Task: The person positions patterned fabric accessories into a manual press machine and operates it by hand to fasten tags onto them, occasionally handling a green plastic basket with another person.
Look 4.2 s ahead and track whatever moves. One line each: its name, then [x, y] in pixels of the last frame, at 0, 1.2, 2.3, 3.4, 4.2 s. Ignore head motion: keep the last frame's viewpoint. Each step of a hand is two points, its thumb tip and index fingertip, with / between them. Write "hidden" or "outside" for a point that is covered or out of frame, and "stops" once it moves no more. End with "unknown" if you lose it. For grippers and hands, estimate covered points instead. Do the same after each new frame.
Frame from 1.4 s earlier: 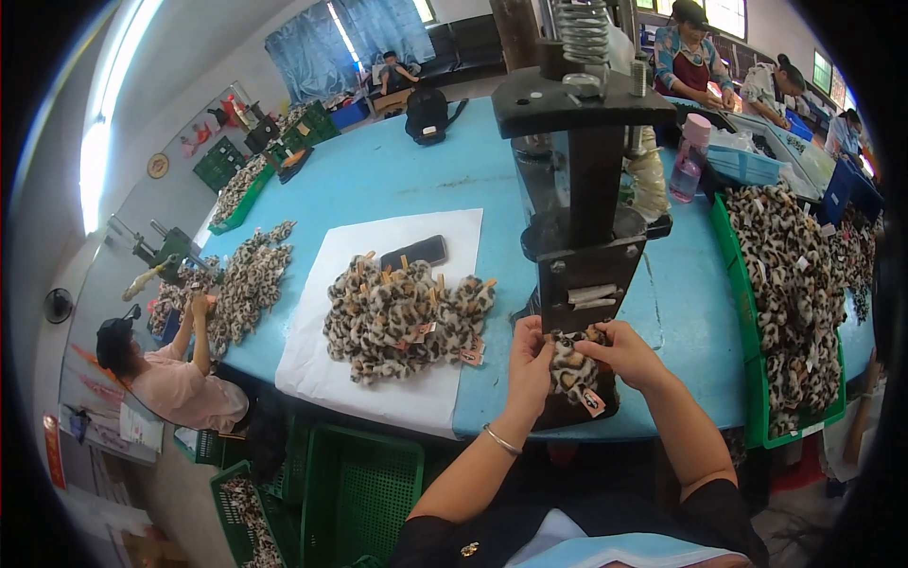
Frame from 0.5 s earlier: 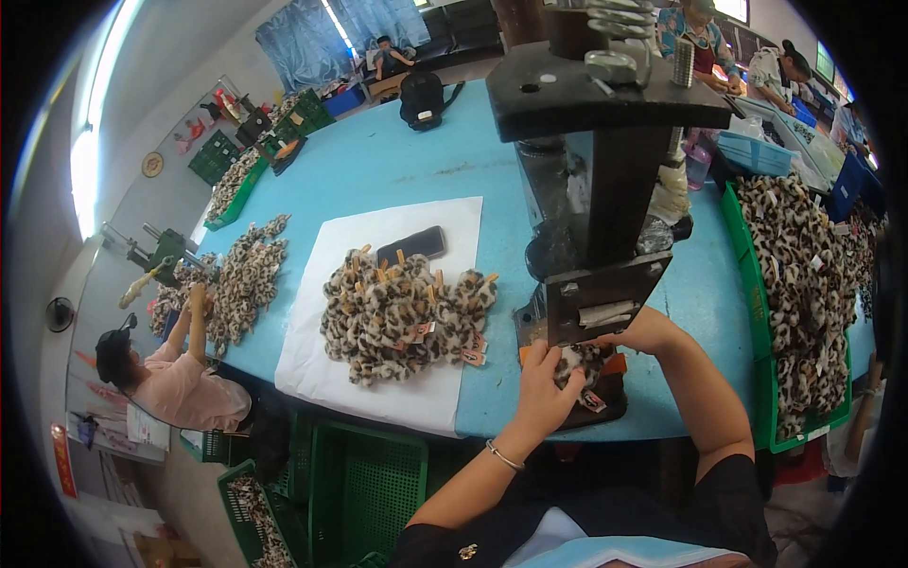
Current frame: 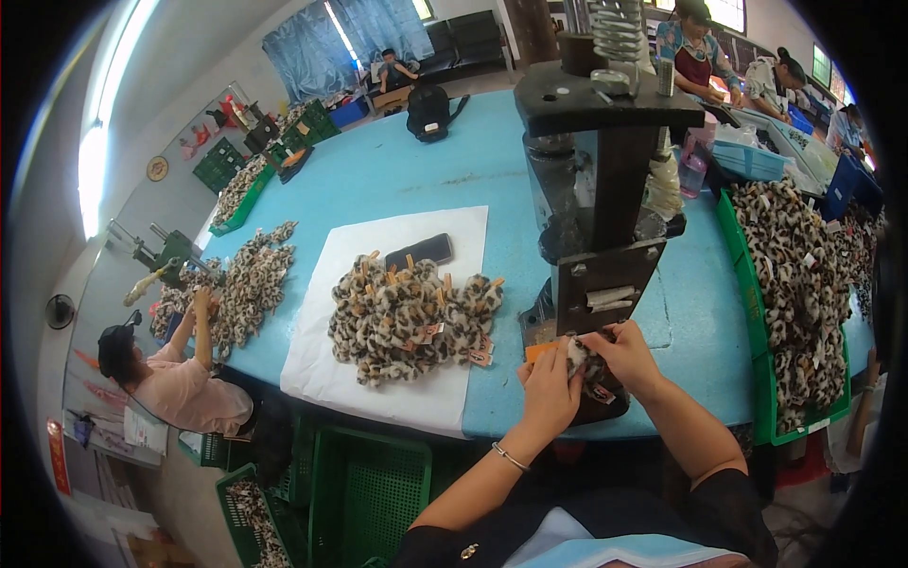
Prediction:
leopard-print furry scrunchie: [587, 366] [599, 343] hidden hidden hidden
leopard-print furry scrunchie: hidden hidden hidden [839, 226] [571, 407]
tape-wrapped press lever: [663, 175] [667, 126] [660, 185] stops
left hand: [579, 371]/[565, 340] [578, 361]/[560, 320] [312, 345]/[300, 339] [573, 401]/[572, 383] [563, 412]/[562, 394]
right hand: [588, 337]/[585, 319] [660, 14]/[636, 15] [627, 398]/[630, 385] [844, 228]/[840, 235] [579, 415]/[576, 397]

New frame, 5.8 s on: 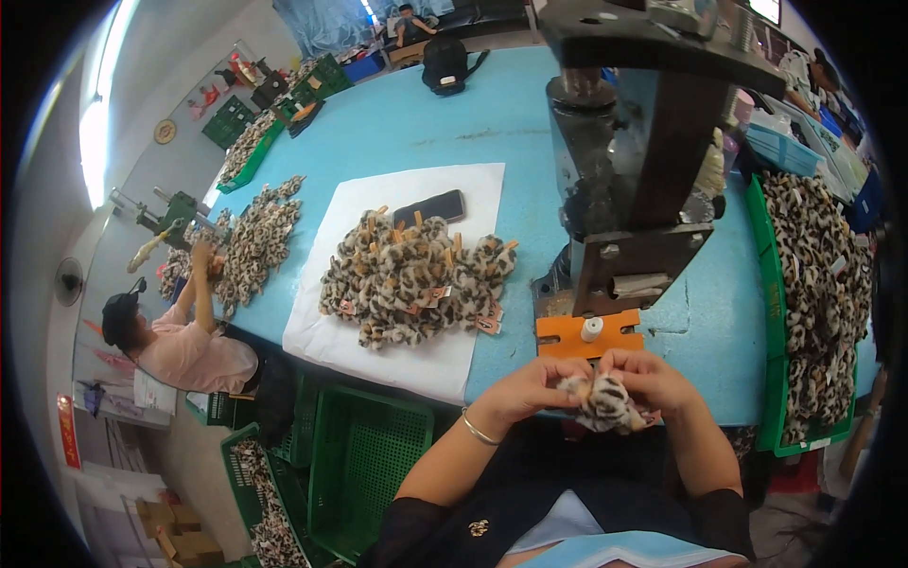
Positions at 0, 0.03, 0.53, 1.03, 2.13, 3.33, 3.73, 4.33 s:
leopard-print furry scrunchie: [603, 402] [601, 394] [595, 349] [590, 358] hidden hidden hidden [596, 340]
left hand: [577, 396]/[590, 379] [578, 393]/[590, 378] [568, 321]/[575, 322] [589, 338]/[588, 314] [622, 289]/[618, 284] [625, 289]/[616, 302] [621, 296]/[599, 288] [610, 335]/[599, 319]
right hand: [616, 371]/[610, 373] [617, 372]/[611, 375] [614, 319]/[597, 299] [603, 325]/[594, 312] [623, 273]/[619, 271] [652, 255]/[642, 244] [650, 265]/[640, 250] [615, 309]/[609, 305]

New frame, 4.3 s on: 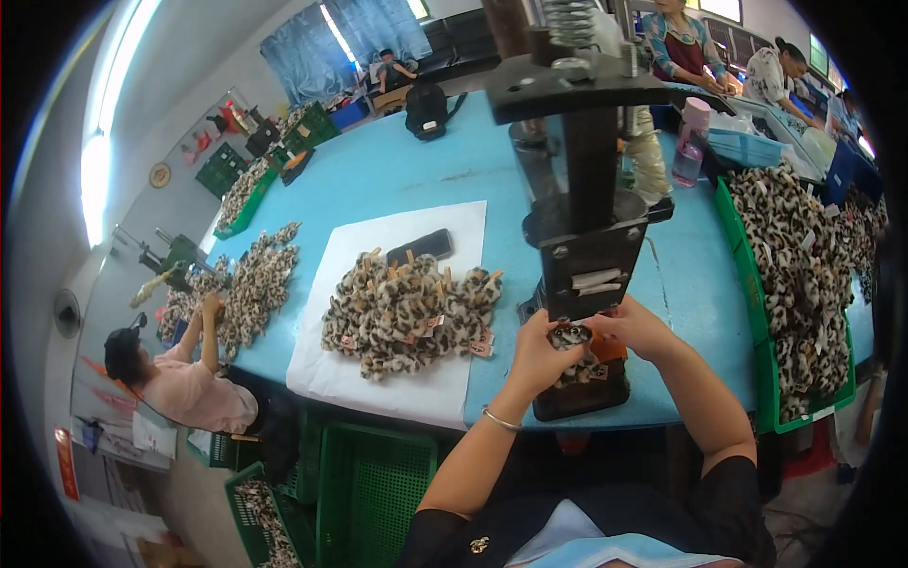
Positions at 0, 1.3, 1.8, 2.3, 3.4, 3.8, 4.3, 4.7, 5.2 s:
leopard-print furry scrunchie: [575, 352] [568, 349] [578, 334] [574, 369] [579, 362] [575, 362] [569, 353] [581, 342] [576, 342]
tape-wrapped press lever: [647, 153] [647, 153] [647, 153] [647, 153] [647, 153] [647, 153] [647, 153] [631, 139] [633, 144]
left hand: [587, 346]/[576, 334] [566, 342]/[548, 322] [575, 326]/[565, 320] [576, 368]/[567, 359] [561, 331]/[559, 324] [571, 350]/[567, 343] [577, 352]/[564, 339] [581, 345]/[571, 328] [577, 344]/[564, 321]
right hand: [588, 321]/[583, 319] [674, 72]/[649, 63] [587, 319]/[578, 308] [579, 386]/[584, 362] [575, 343]/[579, 326] [581, 336]/[580, 319] [580, 339]/[585, 322] outside/[552, 1] outside/[619, 1]

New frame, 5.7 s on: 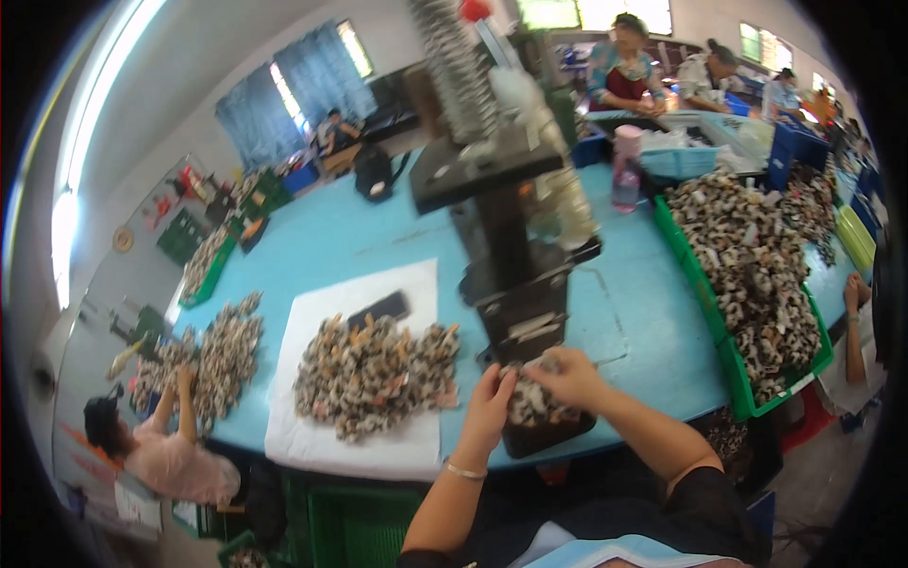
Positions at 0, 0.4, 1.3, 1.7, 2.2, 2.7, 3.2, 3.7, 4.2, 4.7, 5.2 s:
leopard-print furry scrunchie: [538, 396] [550, 427] [547, 409] [547, 389] [556, 394] [551, 395] [557, 382] [565, 383] [561, 380] [387, 359] hidden
tape-wrapped press lever: [550, 170] [550, 170] [550, 170] [550, 170] [550, 170] [550, 170] [550, 170] [624, 273] [578, 178] stops
left hand: [510, 376]/[518, 374] [528, 424]/[530, 415] [524, 396]/[528, 397] [528, 378]/[520, 366] [530, 383]/[530, 381] [543, 389]/[532, 375] [548, 386]/[533, 363] [553, 384]/[537, 364] [555, 386]/[522, 360] [401, 368]/[393, 369] [573, 408]/[568, 376]
right hand: [529, 376]/[533, 370] [550, 443]/[553, 418] [559, 415]/[557, 394] [549, 382]/[553, 367] [555, 381]/[552, 373] [535, 378]/[523, 363] [633, 203]/[640, 163] [735, 268]/[714, 256] [594, 329]/[591, 317] [689, 303]/[708, 278] [673, 337]/[671, 330]

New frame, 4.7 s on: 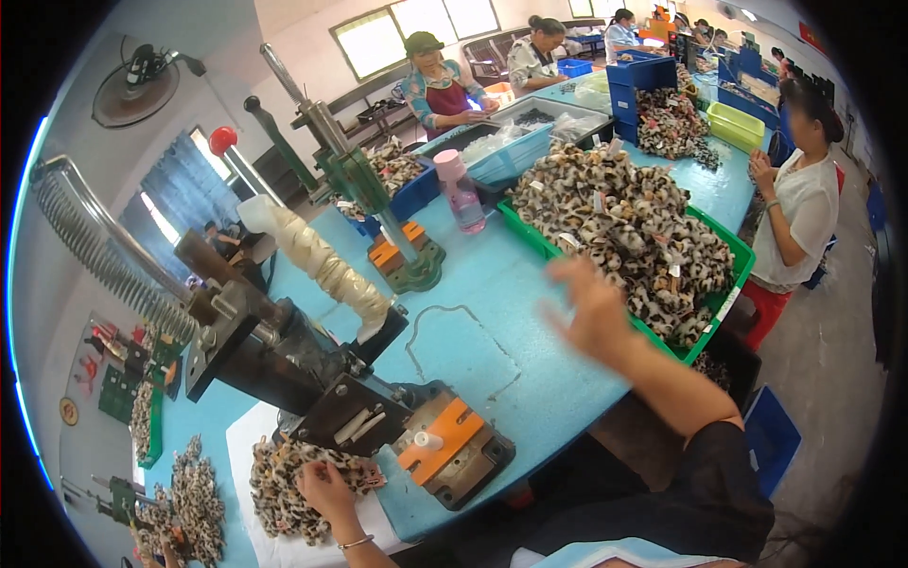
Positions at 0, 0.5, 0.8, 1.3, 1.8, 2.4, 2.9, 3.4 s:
leopard-print furry scrunchie: hidden [523, 361] [451, 448] [453, 479] [455, 467] [453, 514] [449, 518] [446, 519]
left hand: [325, 469]/[318, 472] [468, 457]/[455, 428] [461, 455]/[452, 439] [402, 496]/[413, 475] [442, 483]/[434, 471] [443, 517]/[443, 506] [437, 529]/[432, 526] [436, 528]/[431, 529]
right hand: [545, 307]/[554, 275] [543, 347]/[538, 342] [477, 462]/[469, 458] [477, 472]/[471, 457] [474, 450]/[465, 449] [486, 507]/[464, 505] [449, 506]/[446, 494] [443, 510]/[439, 499]

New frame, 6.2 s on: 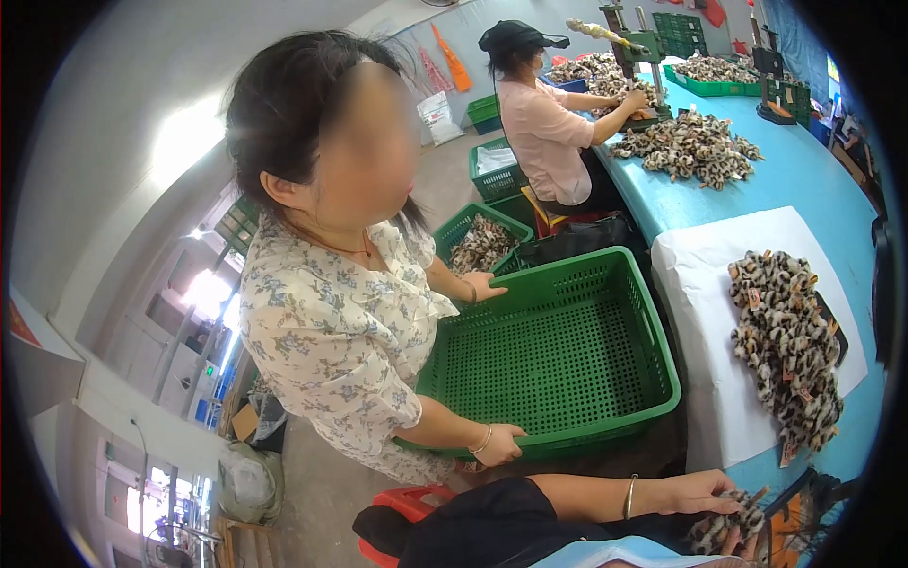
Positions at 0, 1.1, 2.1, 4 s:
leopard-print furry scrunchie: [726, 524] [727, 528] [722, 526] [729, 553]
left hand: [739, 507]/[733, 516] [739, 511]/[734, 519] [746, 506]/[740, 513] [736, 545]/[737, 549]
right hand: [739, 526]/[754, 510] [737, 529]/[744, 516] [721, 534]/[730, 527] [749, 562]/[755, 551]

